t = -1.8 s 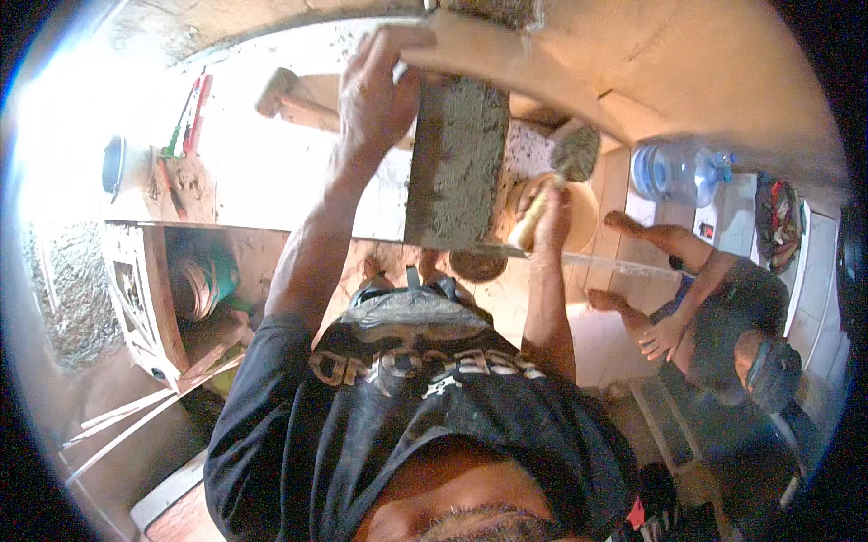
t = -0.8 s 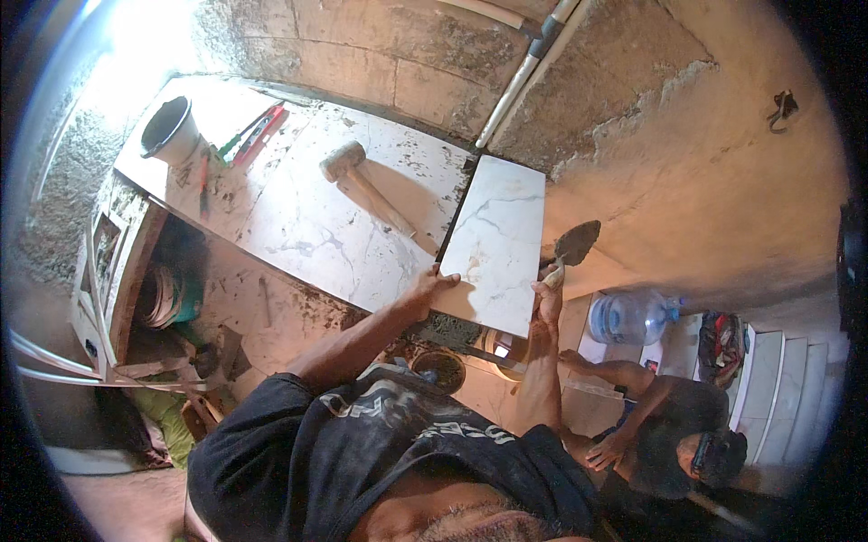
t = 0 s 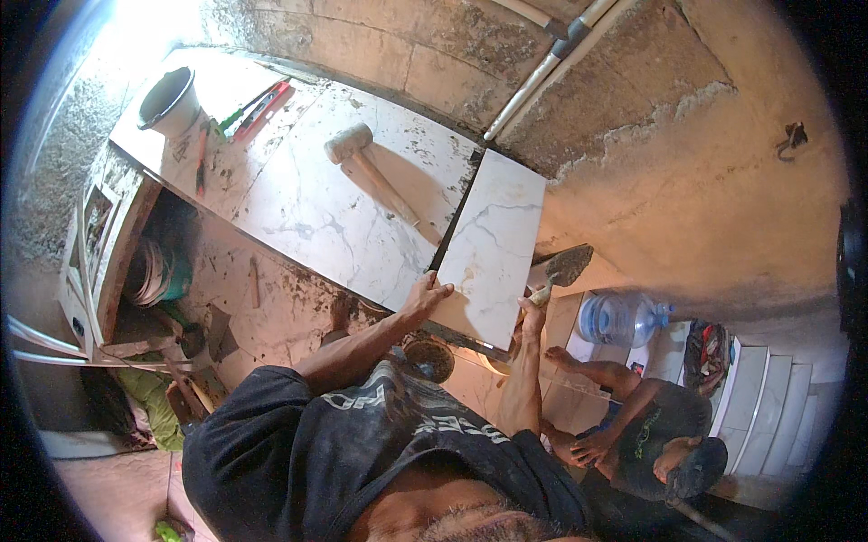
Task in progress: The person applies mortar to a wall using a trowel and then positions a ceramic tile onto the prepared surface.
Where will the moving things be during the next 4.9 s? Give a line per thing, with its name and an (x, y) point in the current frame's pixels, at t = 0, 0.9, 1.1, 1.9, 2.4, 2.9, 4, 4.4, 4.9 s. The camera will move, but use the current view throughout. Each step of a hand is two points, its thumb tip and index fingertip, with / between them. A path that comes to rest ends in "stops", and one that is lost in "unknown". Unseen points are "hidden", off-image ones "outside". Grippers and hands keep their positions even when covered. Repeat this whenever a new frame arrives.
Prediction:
white marble-pattern tile with brown back: (490, 247) (478, 251) (477, 251) (480, 251) (481, 254) (464, 227) (478, 234) (480, 243) (481, 241)
trowel with wooden handle: (553, 276) (531, 284) (528, 286) (522, 277) (496, 236) (361, 187) (257, 150) stops
left hand: (452, 286)/(449, 282) (412, 328)/(415, 327) (412, 329)/(415, 332) (404, 319)/(426, 283) (407, 314)/(427, 279) (407, 329)/(421, 324) (398, 328)/(416, 326) (387, 332)/(413, 324) (386, 327)/(409, 325)
right hand: (520, 303)/(534, 287) (501, 306)/(517, 290) (500, 306)/(516, 291) (491, 306)/(507, 292) (482, 273)/(495, 258) (368, 228)/(380, 210) (511, 292)/(520, 299) (503, 287)/(507, 304) (500, 288)/(505, 305)

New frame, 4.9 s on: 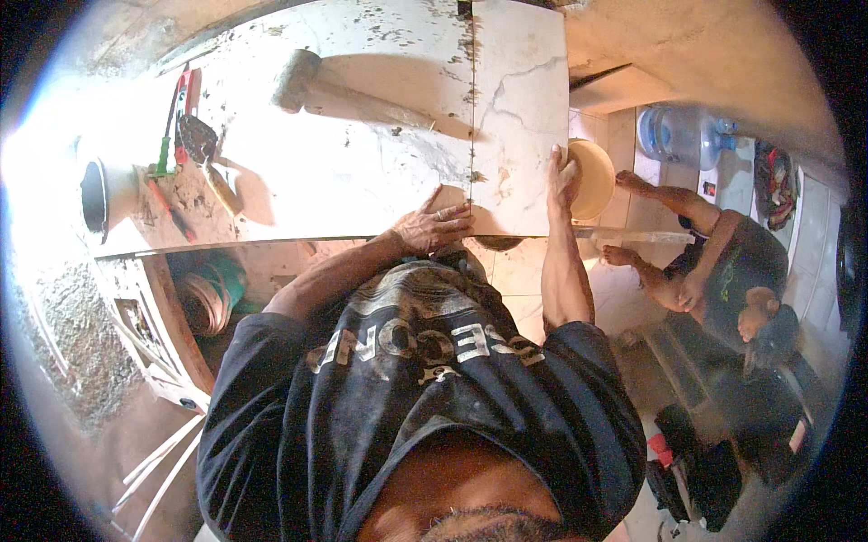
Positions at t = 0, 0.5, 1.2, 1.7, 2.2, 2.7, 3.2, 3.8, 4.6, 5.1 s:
white marble-pattern tile with brown back: (518, 115) (518, 136) (522, 123) (522, 119) (637, 122) (574, 220) (341, 367) (264, 234) (249, 154) (283, 121)
left hand: (449, 245)/(471, 233) (457, 223)/(459, 188) (464, 227)/(469, 176) (465, 224)/(466, 172) (607, 161)/(639, 112) (678, 232)/(663, 188) (450, 284)/(433, 279) (300, 281)/(217, 228) (243, 164)/(252, 156) (288, 143)/(295, 135)
right hand: (555, 147)/(565, 160) (544, 148)/(557, 156) (548, 139)/(551, 152) (550, 137)/(549, 150) (656, 170)/(655, 185) (726, 252)/(749, 247) (653, 239)/(623, 161) (427, 154)/(440, 161) (311, 116)/(338, 120) (361, 74)/(393, 84)

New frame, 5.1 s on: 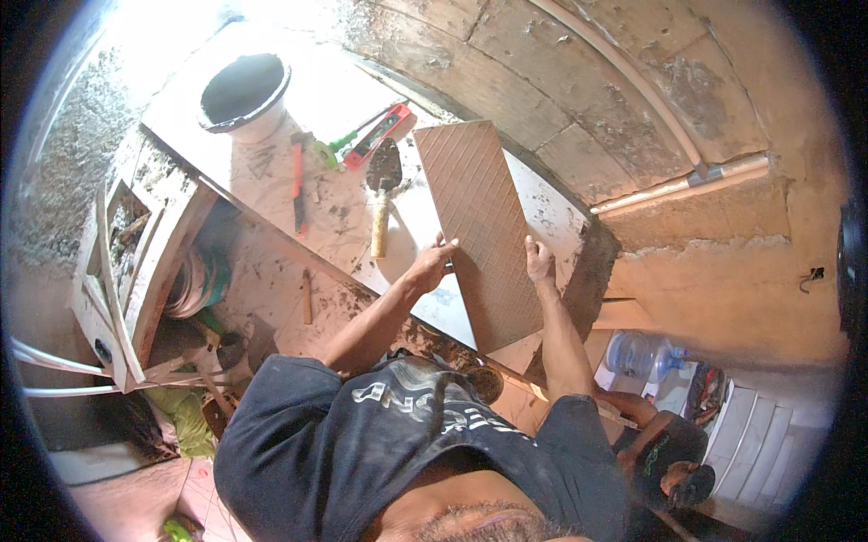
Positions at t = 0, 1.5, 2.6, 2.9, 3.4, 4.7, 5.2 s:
trowel with wooden handle: (382, 190) (382, 190) (382, 190) (382, 190) (382, 190) (384, 128) (482, 210)
mortar bucket with dark interior: (248, 98) (248, 98) (248, 98) (248, 98) (248, 98) (293, 111) (435, 202)
left hand: (456, 243)/(455, 239) (468, 240)/(464, 239) (417, 287)/(414, 280) (400, 346)/(393, 334) (240, 237)/(241, 230) (257, 139)/(263, 132) (389, 215)/(382, 181)
right hand: (526, 237)/(530, 254) (532, 329)/(536, 326) (466, 434)/(469, 432) (482, 420)/(483, 413) (401, 267)/(412, 246) (412, 184)/(419, 146) (495, 243)/(487, 213)

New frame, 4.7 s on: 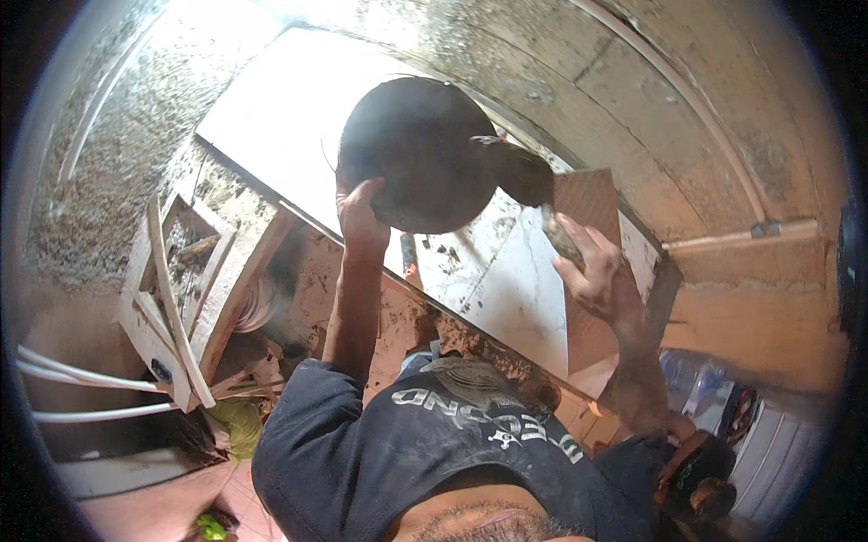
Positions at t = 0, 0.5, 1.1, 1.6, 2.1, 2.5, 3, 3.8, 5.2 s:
trowel with wooden handle: (540, 201) (609, 277) (671, 358) (683, 345) (693, 357) (679, 353) (671, 375) (669, 384) (672, 355)
mortar bucket with dark interior: (418, 154) (582, 277) (654, 331) (676, 337) (672, 342) (683, 341) (682, 345) (677, 357) (610, 334)
left hand: (376, 182)/(381, 173) (543, 288)/(533, 252) (629, 343)/(625, 307) (655, 344)/(658, 309) (651, 348)/(656, 314) (667, 342)/(675, 306) (668, 346)/(675, 305) (661, 357)/(668, 323) (568, 337)/(570, 337)
right hand: (564, 260)/(568, 220) (609, 302)/(605, 274) (671, 369)/(667, 349) (674, 357)/(674, 349) (689, 370)/(688, 357) (674, 362)/(678, 341) (669, 381)/(662, 372) (663, 393)/(656, 381) (646, 378)/(656, 366)

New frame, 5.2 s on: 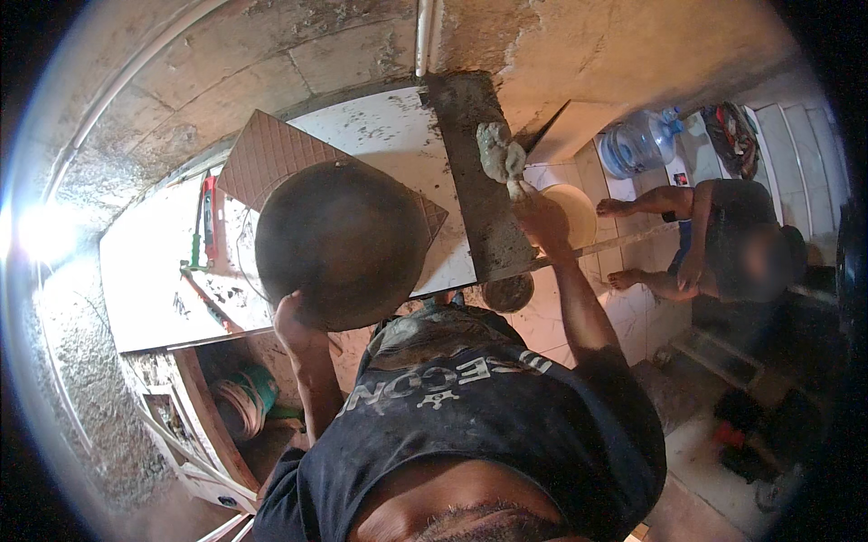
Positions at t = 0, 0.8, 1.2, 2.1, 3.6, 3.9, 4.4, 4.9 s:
trowel with wooden handle: (509, 165) (506, 172) (502, 202) (499, 177) (508, 189) (511, 225) (493, 197) (509, 245)
mortar bucket with dark interior: (340, 245) (312, 262) (325, 258) (341, 266) (312, 280) (302, 277) stops
left hand: (292, 293)/(302, 288) (273, 311)/(277, 308) (282, 306)/(286, 298) (299, 320)/(303, 314) (263, 330)/(268, 314) (257, 322)/(265, 320) (256, 314)/(257, 318) (258, 320)/(267, 318)
right hand: (518, 212)/(514, 191) (510, 214)/(515, 191) (515, 214)/(517, 218) (507, 198)/(509, 190) (513, 202)/(518, 200) (517, 248)/(521, 231) (504, 219)/(506, 199) (530, 259)/(530, 255)

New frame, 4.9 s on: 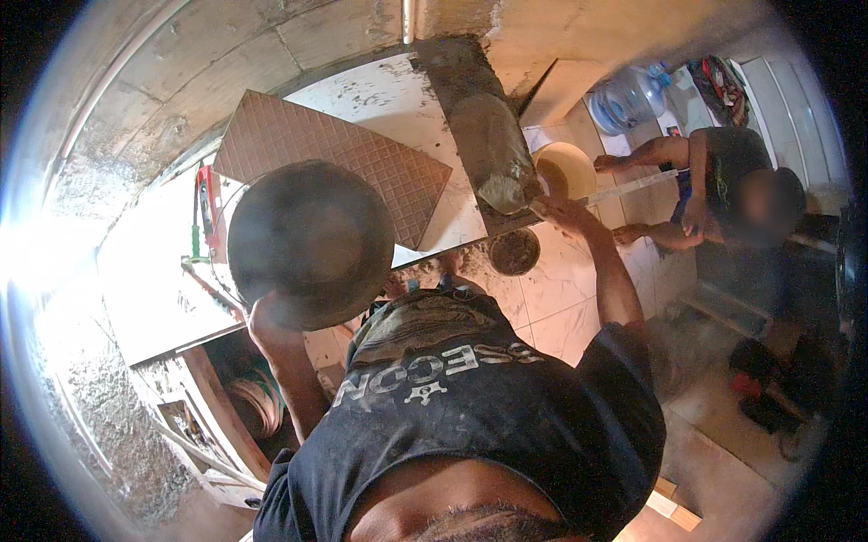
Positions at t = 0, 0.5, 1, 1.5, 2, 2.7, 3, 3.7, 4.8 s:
trowel with wooden handle: (515, 198) (492, 141) (500, 155) (515, 197) (500, 139) (517, 221) (522, 182) (530, 200) (526, 211)
mortar bucket with dark interior: (312, 245) (323, 242) (332, 239) (333, 232) (332, 229) (335, 227) (335, 230) (349, 239) (369, 241)
left hand: (268, 296)/(277, 292) (279, 294)/(283, 292) (286, 291)/(289, 292) (279, 279)/(285, 270) (283, 276)/(290, 269) (279, 268)/(284, 271) (282, 273)/(285, 274) (305, 294)/(307, 289) (329, 299)/(325, 287)
right hand: (538, 208)/(537, 207) (499, 177)/(501, 157) (501, 182)/(507, 168) (502, 227)/(514, 207) (492, 168)/(498, 147) (504, 256)/(516, 236) (524, 205)/(528, 193) (559, 213)/(550, 204) (561, 206)/(549, 204)

